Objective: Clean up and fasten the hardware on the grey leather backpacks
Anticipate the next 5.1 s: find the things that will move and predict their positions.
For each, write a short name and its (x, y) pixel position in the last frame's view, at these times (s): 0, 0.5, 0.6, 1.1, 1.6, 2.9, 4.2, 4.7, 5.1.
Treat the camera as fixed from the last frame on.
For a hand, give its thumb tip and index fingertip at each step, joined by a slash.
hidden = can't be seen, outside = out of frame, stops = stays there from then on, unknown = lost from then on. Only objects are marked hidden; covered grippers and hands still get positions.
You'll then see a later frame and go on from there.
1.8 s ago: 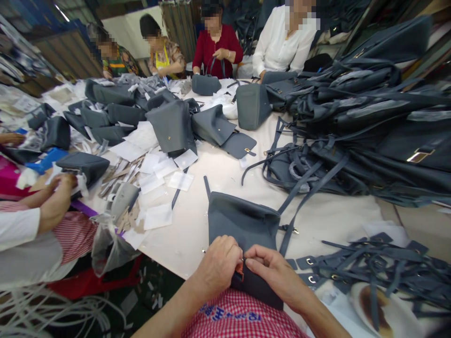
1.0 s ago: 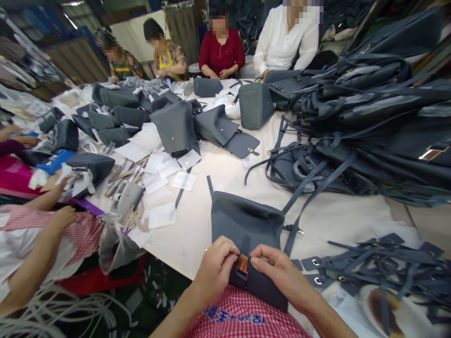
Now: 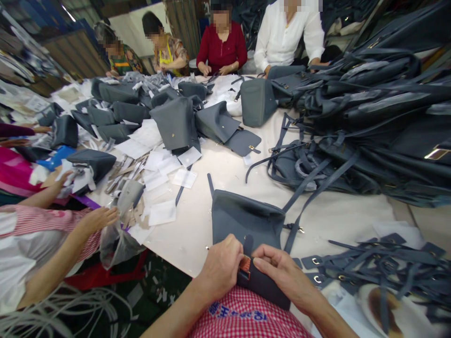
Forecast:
grey leather backpack with gold clasp: (248, 238) (247, 239) (247, 239) (248, 240) (248, 239) (250, 248) stops
left hand: (238, 253)/(241, 262) (235, 256)/(241, 264) (235, 256)/(242, 263) (239, 255)/(236, 255) (236, 261)/(233, 257) (229, 277)/(229, 266) (241, 279)/(236, 278) (237, 278)/(239, 284) (240, 282)/(245, 290)
right hand: (252, 259)/(255, 268) (250, 258)/(253, 266) (250, 256)/(253, 265) (250, 257)/(250, 266) (247, 262)/(246, 271) (244, 270)/(242, 279) (249, 276)/(248, 284) (249, 279)/(247, 286) (252, 279)/(249, 287)

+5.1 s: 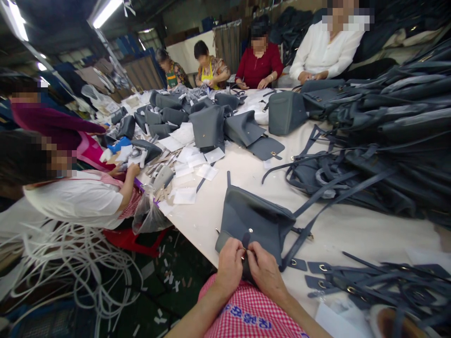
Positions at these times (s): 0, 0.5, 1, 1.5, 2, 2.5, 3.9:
left hand: (241, 250)/(243, 256) (238, 248)/(243, 255) (237, 249)/(243, 254) (227, 251)/(230, 261) (246, 246)/(250, 249) (254, 245)/(251, 249) (202, 223)/(209, 215)
right hand: (251, 250)/(247, 257) (249, 249)/(245, 254) (248, 249)/(245, 254) (256, 246)/(254, 250) (256, 250)/(257, 257) (251, 254)/(254, 261) (267, 245)/(266, 251)

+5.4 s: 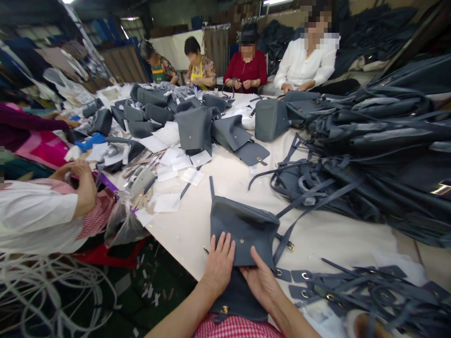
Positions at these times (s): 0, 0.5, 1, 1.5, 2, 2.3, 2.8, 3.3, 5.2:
grey leather backpack with gold clasp: (243, 252) (242, 251) (242, 249) (242, 248) (243, 248) (241, 249) (244, 249) (246, 243) (237, 257)
left hand: (230, 261)/(235, 242) (234, 242)/(239, 240) (244, 244)/(246, 241) (245, 241)/(246, 246) (213, 216)/(222, 213) (219, 255)/(224, 254) outside/(266, 308) (217, 250)/(219, 258) (210, 260)/(210, 264)
right hand: (250, 245)/(248, 243) (252, 245)/(249, 243) (252, 245)/(249, 243) (252, 246)/(249, 245) (252, 246)/(250, 243) (252, 250)/(249, 247) (275, 253)/(258, 253) (288, 286)/(282, 282) unknown

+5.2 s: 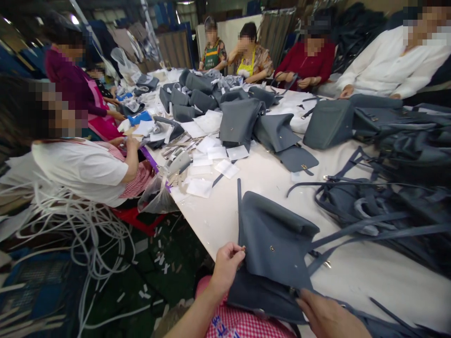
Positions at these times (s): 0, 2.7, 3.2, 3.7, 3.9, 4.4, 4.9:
grey leather backpack with gold clasp: (273, 258) (352, 290) (289, 273) (317, 279) (320, 267) (321, 260) (290, 244)
grey leather hang tag with gold emblem: hidden hidden hidden hidden (351, 294) (374, 276) (312, 229)
left hand: (243, 251)/(241, 255) (343, 272)/(321, 247) unknown

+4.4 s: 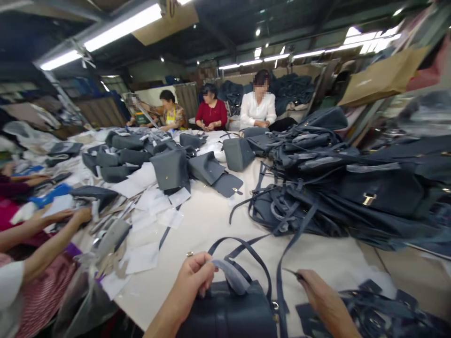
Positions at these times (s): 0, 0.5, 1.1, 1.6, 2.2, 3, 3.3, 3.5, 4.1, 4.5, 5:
grey leather backpack with gold clasp: (231, 314) (204, 314) (195, 319) outside outside (232, 337) (227, 335) (225, 333) (222, 329) (220, 332) (223, 326)
grey leather hang tag with gold emblem: (300, 277) (217, 282) (219, 290) (212, 284) (235, 295) (226, 287) (224, 285) (227, 283) (225, 286) (228, 288) (229, 288)
left hand: (216, 260)/(213, 274) (206, 255)/(209, 268) (210, 285)/(225, 296) (209, 292)/(202, 277) (233, 308)/(239, 303) (235, 312)/(239, 298) (230, 308)/(234, 291) (229, 301)/(234, 292) (234, 307)/(238, 282) (227, 305)/(226, 290) (220, 292)/(231, 292)

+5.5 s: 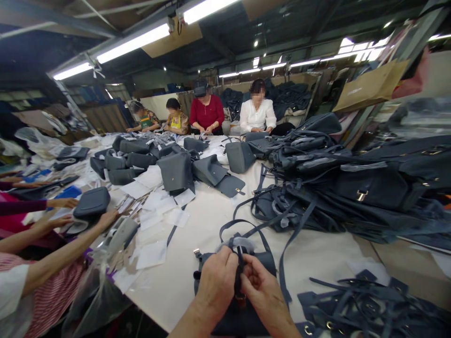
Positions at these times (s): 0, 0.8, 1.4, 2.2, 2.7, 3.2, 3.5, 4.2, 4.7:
grey leather backpack with gold clasp: (237, 296) (241, 292) (241, 290) (247, 283) (247, 281) (246, 282) stops
grey leather hang tag with gold emblem: (239, 274) (238, 293) (244, 302) (241, 286) (240, 280) (241, 284) (239, 284) (238, 280) (236, 277)
thin grey leather strap: hidden hidden outside outside outside outside outside (349, 336) hidden
left hand: (232, 261)/(237, 264) (229, 258)/(236, 264) (246, 268)/(246, 261) (245, 269)/(244, 273) (246, 264)/(245, 268) (248, 267)/(245, 271) (247, 266)/(244, 268) (249, 265)/(245, 267) (245, 260)/(242, 262)
right hand: (238, 276)/(237, 261) (246, 318)/(247, 317) (246, 328)/(242, 331) outside (331, 337)/(318, 328) outside outside outside outside

